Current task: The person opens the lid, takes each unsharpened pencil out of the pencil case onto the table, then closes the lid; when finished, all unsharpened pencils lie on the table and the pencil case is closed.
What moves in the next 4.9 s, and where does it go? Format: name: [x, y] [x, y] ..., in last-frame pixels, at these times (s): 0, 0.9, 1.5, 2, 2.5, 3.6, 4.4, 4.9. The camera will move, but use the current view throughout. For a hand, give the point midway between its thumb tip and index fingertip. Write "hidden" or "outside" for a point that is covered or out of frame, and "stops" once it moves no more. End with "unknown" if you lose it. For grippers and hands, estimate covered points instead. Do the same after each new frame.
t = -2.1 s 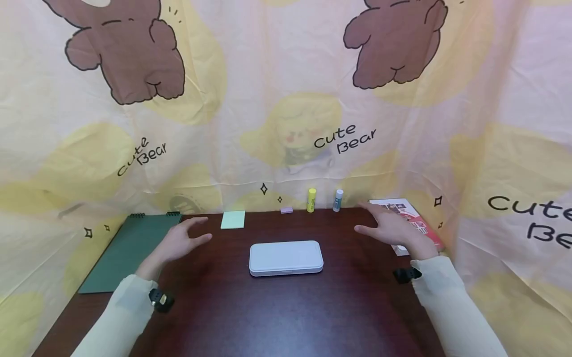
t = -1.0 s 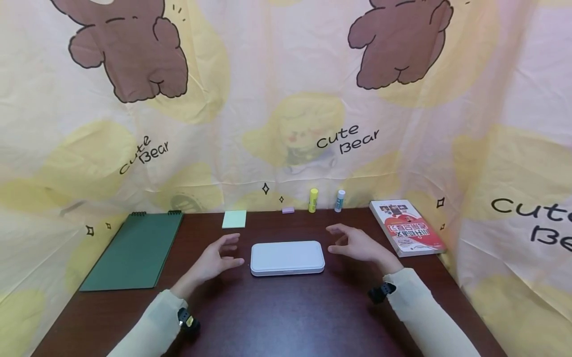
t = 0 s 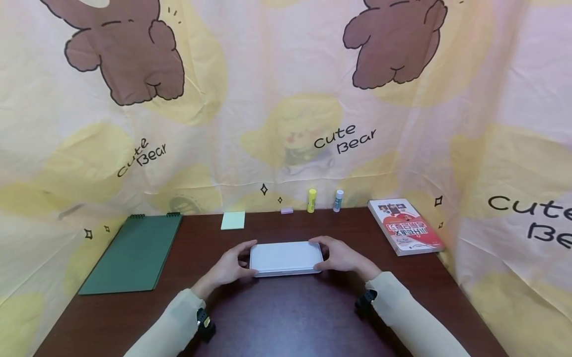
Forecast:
right hand: [316, 255] [317, 256] [318, 251] [320, 242] [320, 235] [322, 243] [313, 252] [311, 255]

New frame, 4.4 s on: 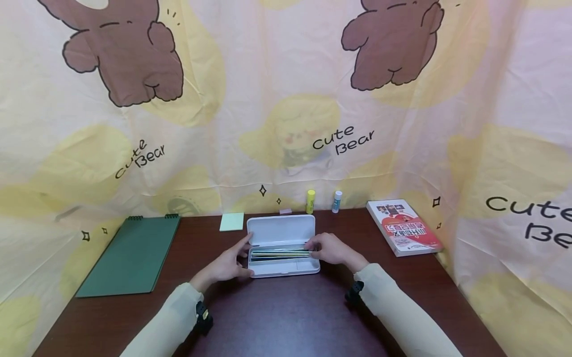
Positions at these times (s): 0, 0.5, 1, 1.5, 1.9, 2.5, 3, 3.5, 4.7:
teal pencil: hidden hidden hidden [276, 258] [281, 256] [303, 244] [330, 239] [340, 243] [341, 247]
right hand: [312, 253] [310, 257] [310, 257] [311, 258] [315, 256] [339, 245] [362, 240] [369, 243] [364, 241]

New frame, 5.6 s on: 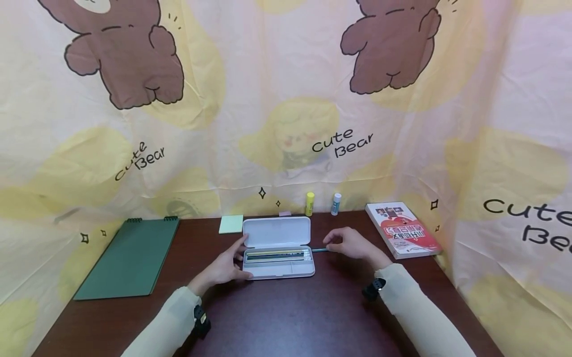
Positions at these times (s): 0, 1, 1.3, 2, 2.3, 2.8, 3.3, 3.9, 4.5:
dark pencil with white eraser: hidden [276, 259] [275, 260] [275, 259] [278, 258] [295, 254] [320, 249] [340, 250] [345, 254]
right hand: [331, 245] [308, 259] [307, 260] [306, 261] [309, 258] [325, 252] [350, 245] [369, 247] [373, 253]

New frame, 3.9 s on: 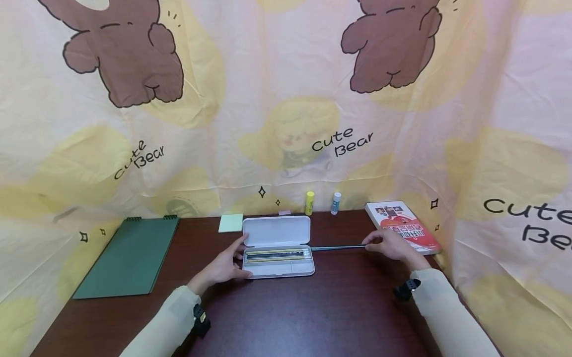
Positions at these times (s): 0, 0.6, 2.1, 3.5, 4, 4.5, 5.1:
right hand: [369, 247] [372, 253] [339, 247] [306, 260] stops

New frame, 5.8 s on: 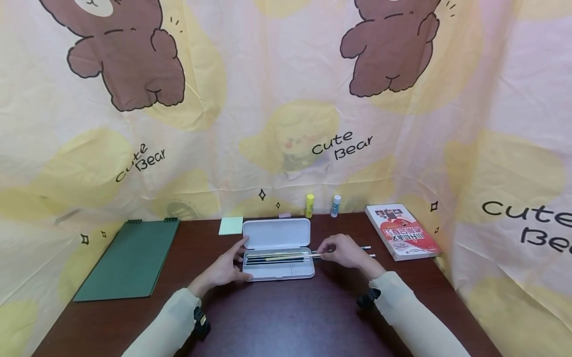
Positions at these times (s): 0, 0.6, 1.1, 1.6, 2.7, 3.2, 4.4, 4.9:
yellow pencil: [295, 257] [324, 253] [343, 255] [348, 261] [359, 262] stops
right hand: [324, 256] [354, 252] [371, 256] [375, 260] [362, 253] [337, 250] [307, 258] [306, 262]

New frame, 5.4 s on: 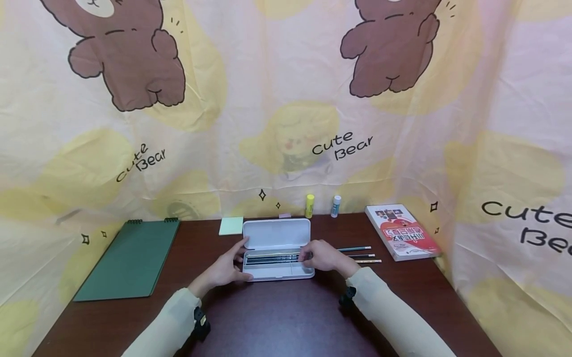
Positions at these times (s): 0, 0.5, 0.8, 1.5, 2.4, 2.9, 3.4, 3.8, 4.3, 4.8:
dark blue pencil: [276, 262] [276, 262] [277, 261] [277, 262] [277, 262] [277, 261] [277, 261] [279, 260] [293, 258] [320, 254]
right hand: [306, 265] [305, 262] [304, 260] [304, 261] [305, 262] [306, 264] [305, 263] [309, 260] [324, 255] [351, 254]

